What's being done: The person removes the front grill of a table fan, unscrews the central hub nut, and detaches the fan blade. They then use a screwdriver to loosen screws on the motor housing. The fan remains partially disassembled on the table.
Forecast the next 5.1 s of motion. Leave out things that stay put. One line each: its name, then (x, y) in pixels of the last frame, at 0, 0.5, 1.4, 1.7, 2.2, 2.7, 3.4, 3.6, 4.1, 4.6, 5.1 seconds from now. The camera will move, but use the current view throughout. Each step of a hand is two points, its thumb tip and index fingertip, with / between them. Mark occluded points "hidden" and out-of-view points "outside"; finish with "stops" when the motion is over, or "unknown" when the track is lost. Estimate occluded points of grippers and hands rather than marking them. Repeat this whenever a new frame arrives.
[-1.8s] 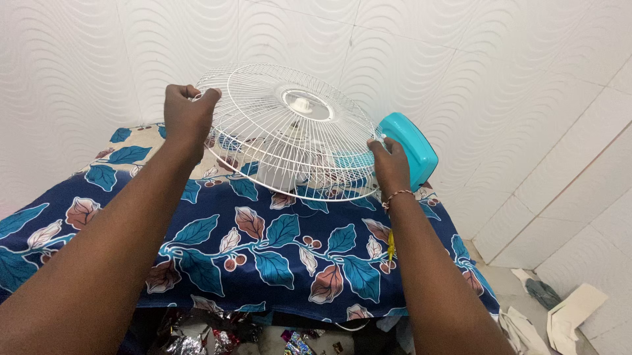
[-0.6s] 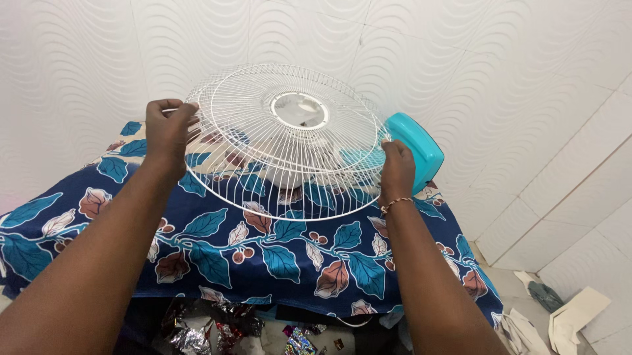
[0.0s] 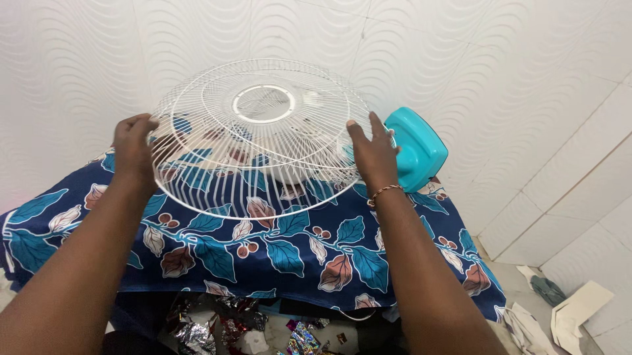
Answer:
white wire front fan grill: (261, 132) (237, 125) (65, 104) (75, 151) (148, 152) (143, 150) stops
white plastic hub nut: (312, 99) (312, 99) (312, 99) (312, 99) (312, 99) (312, 99) (312, 99) (312, 99) (312, 99) (312, 99) (304, 112)
translucent plastic fan blade: hidden hidden (263, 107) (263, 107) (263, 107) (263, 107) (263, 107) (287, 103) (298, 136) (293, 144) (287, 140)
teal table fan body with rear grill: (344, 156) (344, 156) (344, 156) (344, 156) (344, 156) (344, 156) (344, 156) (368, 145) (350, 165) (361, 162) (315, 155)
left hand: (154, 123)/(149, 115) (130, 136)/(128, 127) (100, 144)/(120, 143) (53, 139)/(83, 128) (40, 159)/(65, 157) (126, 175)/(104, 152) (180, 200)/(160, 186) (175, 163)/(160, 160) (267, 110)/(258, 83) (308, 147)/(285, 105) (305, 144)/(302, 109)
right hand: (347, 124)/(372, 113) (328, 112)/(361, 95) (118, 162)/(112, 52) (153, 202)/(89, 159) (207, 211)/(197, 198) (233, 204)/(211, 178) (282, 110)/(286, 93) (299, 135)/(314, 104) (287, 204)/(321, 145) (327, 176)/(315, 151) (294, 119)/(310, 110)

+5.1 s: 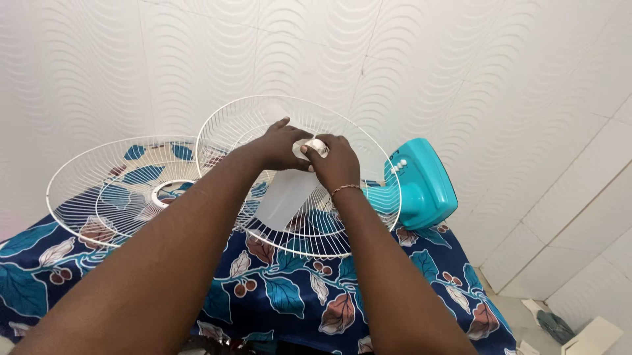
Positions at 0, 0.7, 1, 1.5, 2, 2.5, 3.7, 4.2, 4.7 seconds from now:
translucent plastic fan blade: (299, 176) (296, 179) (296, 176) (290, 177) (296, 163) (303, 167) (302, 162) stops
left hand: (313, 173)/(310, 137) (311, 175)/(311, 137) (310, 177)/(310, 138) (315, 176)/(308, 139) (306, 132)/(310, 143) (312, 118)/(311, 136) (317, 110)/(309, 139) (316, 110)/(309, 138) (324, 141)/(309, 132)
right hand: (303, 149)/(318, 140) (305, 150)/(320, 147) (306, 149)/(319, 147) (305, 141)/(328, 135) (309, 134)/(328, 152) (313, 133)/(325, 151) (304, 137)/(319, 148) (304, 134)/(322, 142) (314, 151)/(314, 133)

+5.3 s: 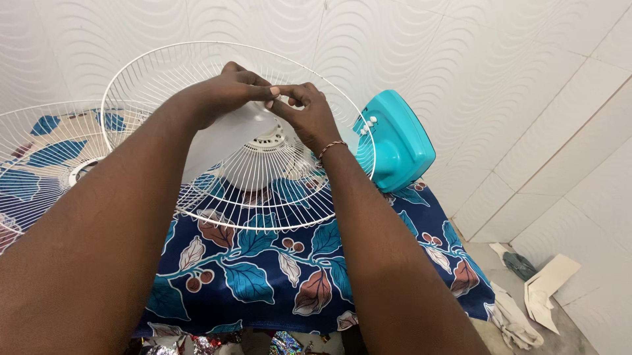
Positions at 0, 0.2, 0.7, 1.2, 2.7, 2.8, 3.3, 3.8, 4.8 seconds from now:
left hand: (277, 92)/(266, 97) (277, 98)/(264, 89) (262, 60)/(255, 77) (261, 58)/(247, 74) (275, 95)/(262, 86) (272, 92)/(262, 88) (279, 105)/(260, 86) (271, 84)/(257, 91) (266, 75)/(257, 85)

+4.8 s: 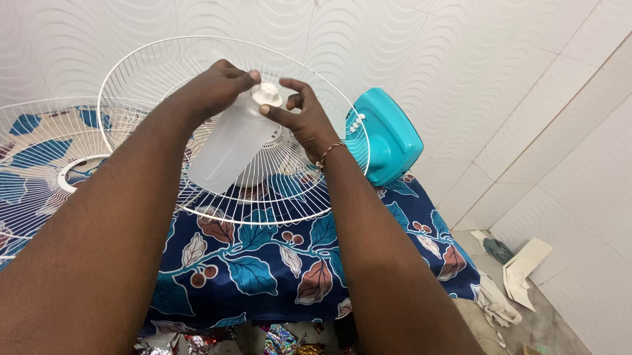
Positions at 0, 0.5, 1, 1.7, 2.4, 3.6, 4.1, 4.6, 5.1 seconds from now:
white plastic hub nut: (267, 94) (269, 92) (270, 93) (271, 90) (268, 89) (238, 52) (18, 70) (165, 185) (164, 188)
translucent plastic fan blade: (252, 116) (252, 117) (253, 115) (254, 113) (253, 117) (251, 101) stops
left hand: (262, 71)/(250, 80) (267, 96)/(251, 86) (267, 89)/(255, 83) (261, 70)/(253, 83) (275, 96)/(254, 82) (241, 72)/(231, 41) (58, 73)/(9, 62) (168, 183)/(152, 179) (107, 128)/(115, 130)

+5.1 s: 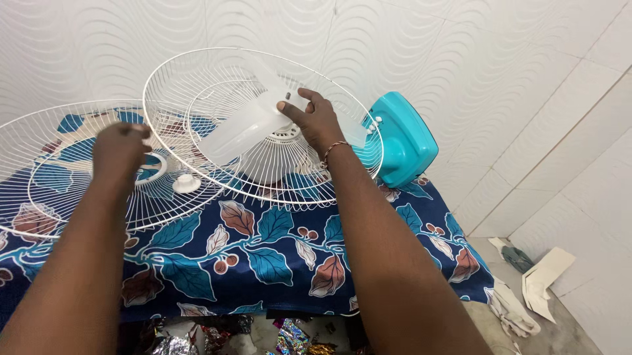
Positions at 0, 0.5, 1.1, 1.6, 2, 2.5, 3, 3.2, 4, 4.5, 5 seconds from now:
translucent plastic fan blade: (272, 106) (275, 108) (283, 110) (284, 109) (294, 112) (295, 106) (296, 102) (294, 100) (299, 52) (140, 29) (79, 112)
left hand: (142, 128)/(148, 131) (207, 70)/(203, 68) (272, 99)/(242, 105) (287, 93)/(261, 105) (292, 99)/(266, 110) (290, 92)/(269, 115) (286, 90)/(274, 105) (284, 91)/(273, 104) (292, 28)/(277, 54) outside/(150, 38) (89, 85)/(97, 109)
right hand: (279, 107)/(302, 94) (279, 109)/(301, 96) (277, 111)/(299, 96) (275, 112)/(296, 95) (304, 114)/(311, 129) (274, 149)/(280, 134) (284, 146)/(281, 136) (273, 150)/(273, 134) (279, 149)/(275, 128) (267, 141)/(287, 120) (268, 142)/(286, 122)

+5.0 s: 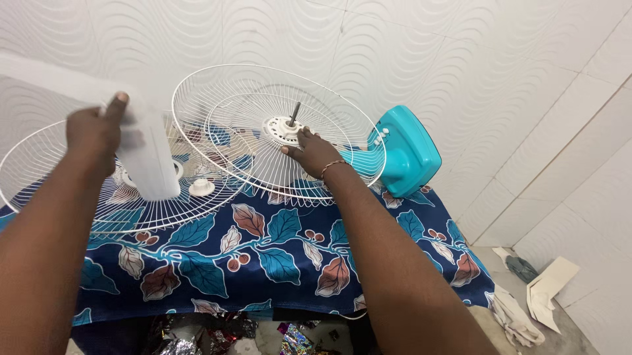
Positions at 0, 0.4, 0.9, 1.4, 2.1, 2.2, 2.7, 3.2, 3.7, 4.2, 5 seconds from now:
translucent plastic fan blade: (133, 118) (169, 151) (169, 168) (160, 159) stops
left hand: (124, 95)/(129, 117) (169, 139)/(159, 153) (171, 159)/(149, 184) (158, 142)/(136, 140) (288, 125)/(278, 100) (291, 129)/(283, 107) (283, 151)/(281, 130) (282, 154)/(294, 117) (281, 150)/(289, 121) (284, 151)/(292, 120) (286, 151)/(289, 129)
right hand: (282, 150)/(299, 132) (282, 149)/(299, 130) (283, 148)/(299, 131) (282, 149)/(300, 131) (280, 152)/(298, 133) (280, 152)/(299, 135) (283, 152)/(303, 135) (294, 144)/(302, 127) (295, 142)/(302, 132) (322, 133)/(324, 128) (291, 140)/(302, 129)

